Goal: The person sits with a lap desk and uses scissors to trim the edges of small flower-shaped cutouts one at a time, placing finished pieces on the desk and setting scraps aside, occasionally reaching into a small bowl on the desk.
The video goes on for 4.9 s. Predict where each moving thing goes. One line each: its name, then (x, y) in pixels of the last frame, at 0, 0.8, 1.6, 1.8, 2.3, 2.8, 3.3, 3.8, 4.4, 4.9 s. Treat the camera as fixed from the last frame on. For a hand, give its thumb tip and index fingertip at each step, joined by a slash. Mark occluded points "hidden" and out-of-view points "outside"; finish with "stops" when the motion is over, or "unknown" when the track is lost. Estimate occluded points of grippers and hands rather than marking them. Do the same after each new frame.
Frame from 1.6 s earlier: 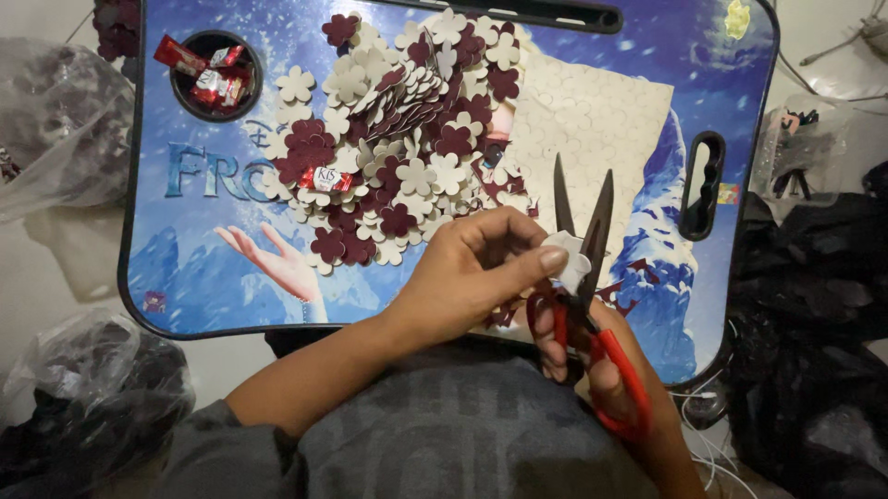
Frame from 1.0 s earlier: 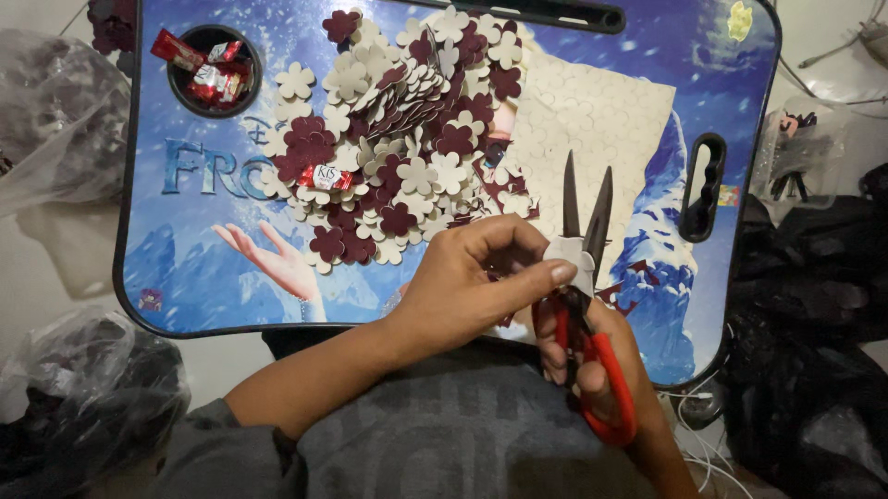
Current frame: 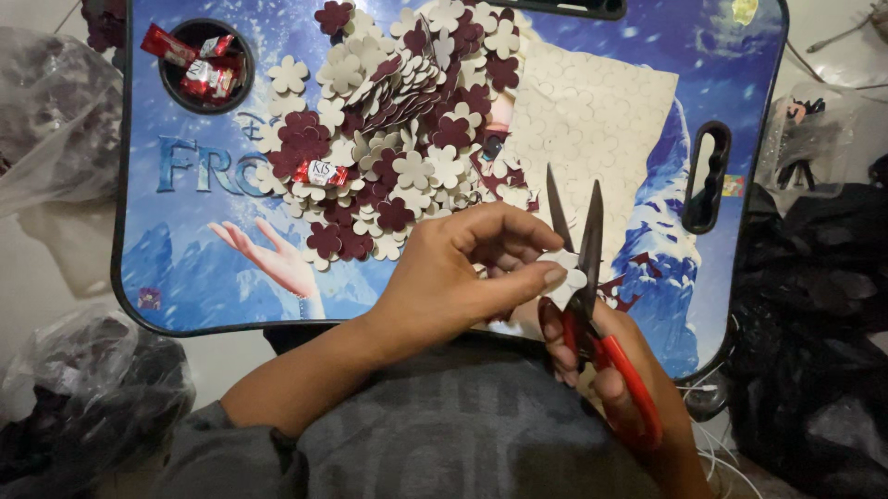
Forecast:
small white flower cutout: (563, 274) (542, 266) (528, 218) (543, 231) (552, 243) (547, 241) (542, 240) (534, 257) (526, 257) (547, 258)
left hand: (557, 276)/(556, 248) (538, 255)/(535, 241) (531, 234)/(536, 184) (541, 256)/(541, 198) (547, 265)/(550, 224) (543, 262)/(545, 217) (538, 256)/(532, 211) (533, 272)/(520, 203) (527, 262)/(510, 194) (537, 266)/(522, 208)
right hand: (613, 373)/(545, 337) (607, 372)/(564, 347) (611, 360)/(552, 325) (600, 366)/(543, 313) (588, 368)/(541, 314) (590, 369)/(552, 329) (584, 373)/(551, 337) (590, 380)/(545, 339) (596, 392)/(563, 357) (600, 380)/(543, 335)

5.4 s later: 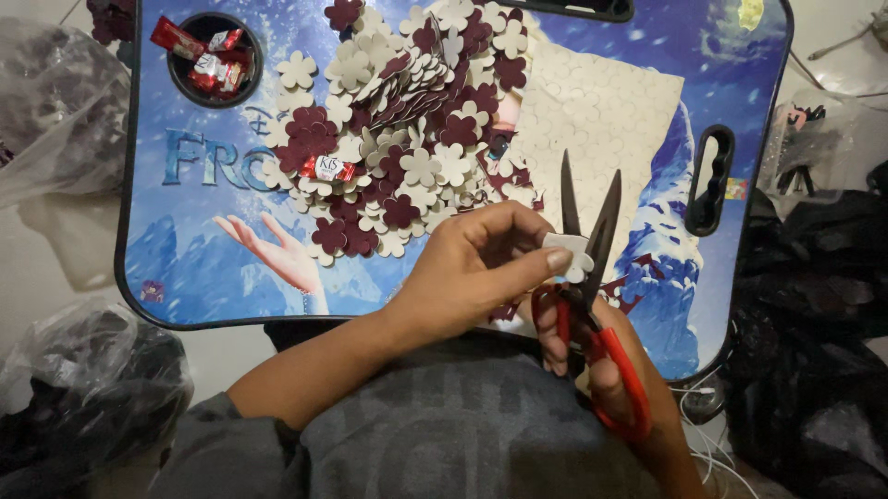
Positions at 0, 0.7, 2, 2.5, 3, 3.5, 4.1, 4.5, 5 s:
red-handled scissors: (584, 301) (584, 300) (588, 310) (587, 310) (598, 305) (730, 148) (663, 97) outside (886, 63)
small white flower cutout: (569, 256) (574, 256) (563, 266) (552, 261) (535, 228) hidden hidden hidden hidden
cream sheet with flower outlines: (594, 144) (594, 144) (594, 144) (594, 144) (594, 144) (594, 144) (587, 170) (728, 193) (628, 54)
left hand: (558, 259)/(554, 253) (566, 263)/(562, 263) (559, 267)/(558, 241) (547, 260)/(540, 232) (527, 232)/(523, 222) (537, 251)/(543, 233) (527, 253)/(540, 235) (533, 254)/(546, 237) (496, 197)/(504, 195)
right hand: (610, 365)/(539, 323) (595, 358)/(548, 320) (612, 366)/(555, 332) (610, 371)/(569, 346) (586, 358)/(586, 345) (652, 195)/(721, 165) (650, 157)/(692, 107) (765, 227)/outside (759, 72)/(856, 37)

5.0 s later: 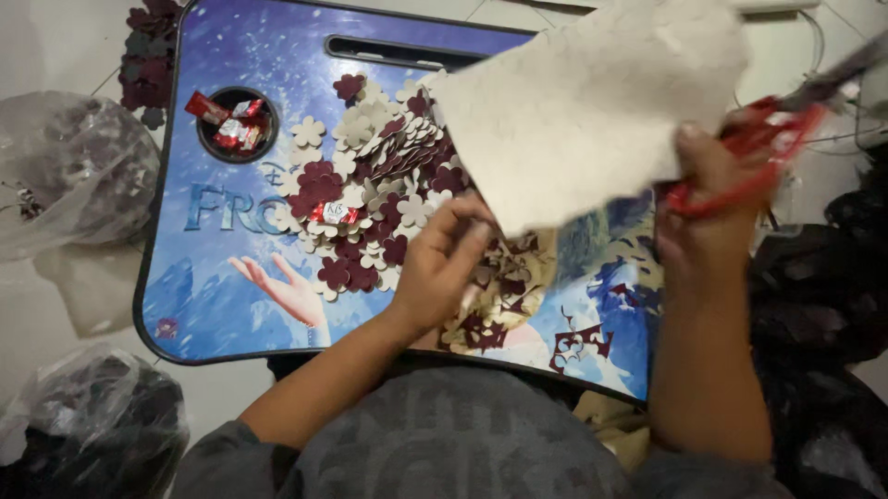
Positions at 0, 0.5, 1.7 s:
red-handled scissors: (784, 122) (723, 106) (670, 115)
cream sheet with flower outlines: (583, 118) (578, 97) (565, 103)
left hand: (484, 234)/(490, 232) (492, 232)/(501, 226) (506, 250)/(515, 240)
right hand: (690, 129)/(760, 103) (635, 116)/(677, 114) (637, 123)/(686, 110)

